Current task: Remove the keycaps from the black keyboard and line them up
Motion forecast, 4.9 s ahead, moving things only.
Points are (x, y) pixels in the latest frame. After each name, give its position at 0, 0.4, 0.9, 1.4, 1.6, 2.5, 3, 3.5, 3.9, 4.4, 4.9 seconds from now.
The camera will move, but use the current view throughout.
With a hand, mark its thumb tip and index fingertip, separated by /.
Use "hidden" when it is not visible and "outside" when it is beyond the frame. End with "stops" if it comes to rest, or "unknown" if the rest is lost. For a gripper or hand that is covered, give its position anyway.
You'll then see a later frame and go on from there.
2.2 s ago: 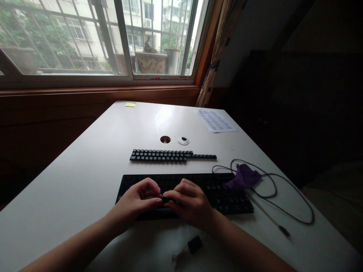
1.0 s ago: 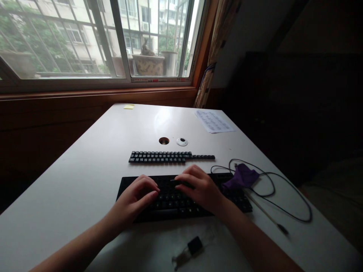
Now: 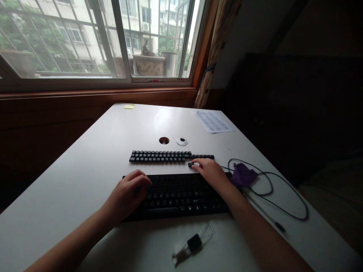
wire keycap puller with black handle: (194, 243) (194, 243) (194, 243) (194, 243) (194, 243) (194, 243) (194, 243) (194, 243) (194, 243) (193, 241) (216, 193)
left hand: (144, 187)/(151, 187) (143, 188)/(151, 188) (144, 187)/(151, 189) (144, 189)/(151, 190) (145, 189)/(152, 191) (145, 189)/(152, 191) (146, 189)/(152, 190) (145, 189)/(152, 191) (144, 188)/(150, 191) (150, 190)/(156, 190) (153, 196)/(159, 192)
right hand: (194, 166)/(192, 162) (196, 166)/(192, 162) (194, 167)/(190, 163) (193, 166)/(189, 160) (193, 166)/(188, 160) (193, 166)/(188, 160) (192, 166)/(188, 159) (207, 161)/(203, 163) (189, 244)/(182, 228) (193, 247)/(191, 242) (211, 196)/(217, 198)

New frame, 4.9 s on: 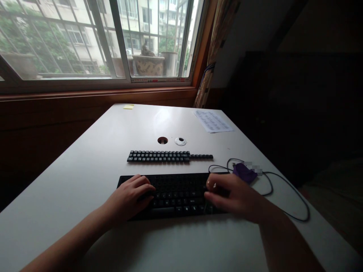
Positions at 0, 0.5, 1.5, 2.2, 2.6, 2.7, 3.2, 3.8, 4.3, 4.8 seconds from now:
wire keycap puller with black handle: (212, 193) (223, 178) (223, 180) (218, 178) (216, 177) (216, 177) (214, 177) (205, 174) (176, 187) (172, 193)
black keycap: hidden hidden hidden hidden hidden hidden (204, 186) (190, 182) (157, 192) (155, 195)
right hand: (207, 196)/(213, 198) (216, 170)/(222, 178) (216, 174)/(224, 181) (212, 173)/(218, 181) (209, 170)/(218, 183) (209, 170)/(218, 183) (209, 169)/(218, 181) (203, 167)/(210, 181) (177, 184)/(180, 196) (172, 194)/(175, 202)

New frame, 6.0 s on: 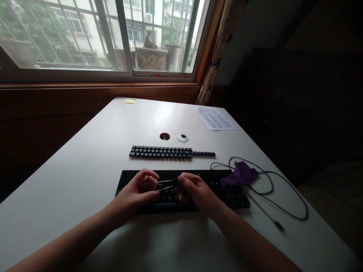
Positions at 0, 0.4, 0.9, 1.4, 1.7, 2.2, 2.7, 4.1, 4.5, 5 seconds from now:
wire keycap puller with black handle: (177, 182) (177, 182) (177, 182) (176, 183) (176, 184) (180, 178) (184, 175) (187, 192) (186, 197) (184, 197)
black keycap: (158, 186) (159, 187) (157, 186) (156, 184) (156, 182) (148, 174) (151, 175) (165, 188) (164, 191) (165, 192)
left hand: (159, 193)/(157, 180) (160, 193)/(158, 184) (160, 191)/(157, 185) (155, 187)/(153, 181) (153, 185)/(154, 181) (147, 178)/(141, 175) (147, 176)/(148, 172) (161, 195)/(160, 188) (162, 197)/(160, 190) (163, 197)/(160, 191)
right hand: (179, 177)/(180, 191) (178, 177)/(178, 191) (179, 176)/(178, 189) (179, 177)/(176, 192) (178, 177)/(176, 194) (183, 173)/(180, 190) (186, 171)/(187, 187) (171, 193)/(170, 187) (171, 195)/(168, 189) (169, 198)/(165, 189)

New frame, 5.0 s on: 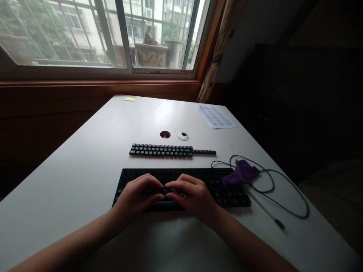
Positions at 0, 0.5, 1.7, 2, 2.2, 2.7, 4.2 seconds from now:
wire keycap puller with black handle: (185, 196) (184, 198) (178, 209) (182, 206) (196, 187) (209, 160) (203, 163)
black keycap: (165, 190) (165, 191) (162, 194) (164, 191) (178, 175) (195, 157) (194, 156)
left hand: (163, 195)/(161, 190) (163, 196)/(163, 191) (162, 197)/(162, 189) (161, 191)/(161, 186) (155, 185)/(158, 183) (144, 186)/(156, 182) (144, 185)/(156, 181)
right hand: (170, 197)/(166, 187) (169, 197)/(166, 189) (167, 199)/(162, 193) (170, 196)/(166, 190) (183, 180)/(180, 173) (198, 158)/(197, 157) (202, 163)/(195, 155)

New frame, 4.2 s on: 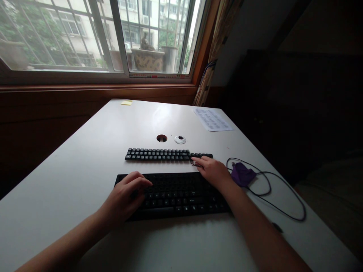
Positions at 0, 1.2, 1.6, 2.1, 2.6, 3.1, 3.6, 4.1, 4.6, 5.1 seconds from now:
wire keycap puller with black handle: (200, 166) (199, 166) (194, 168) (194, 168) (200, 166) (199, 167) (199, 167) (206, 163) (220, 165) (216, 174)
right hand: (199, 166)/(192, 158) (196, 165)/(191, 157) (191, 166)/(187, 157) (191, 167)/(186, 158) (197, 165)/(192, 157) (196, 165)/(192, 158) (196, 165)/(191, 158) (201, 159)/(197, 156) (215, 154)/(216, 166) (211, 168)/(215, 178)

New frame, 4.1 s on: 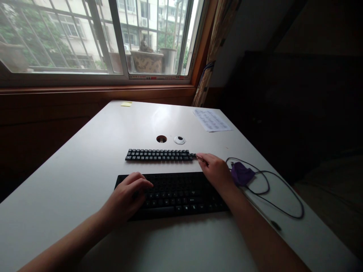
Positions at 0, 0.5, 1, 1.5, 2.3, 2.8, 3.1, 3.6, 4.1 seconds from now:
wire keycap puller with black handle: (205, 162) (219, 165) (215, 173) (215, 175) (219, 174) (222, 172) (227, 171) (217, 180) hidden
left hand: (140, 193)/(153, 189) (141, 192)/(152, 191) (142, 193)/(152, 192) (142, 194)/(153, 193) (143, 196)/(155, 195) (147, 194)/(157, 195) stops
right hand: (200, 158)/(196, 156) (214, 153)/(215, 166) (210, 167)/(215, 177) (209, 169)/(213, 179) (213, 164)/(216, 173) (220, 161)/(220, 172) (218, 169)/(220, 176) (208, 185)/(204, 182) (207, 174)/(206, 175)

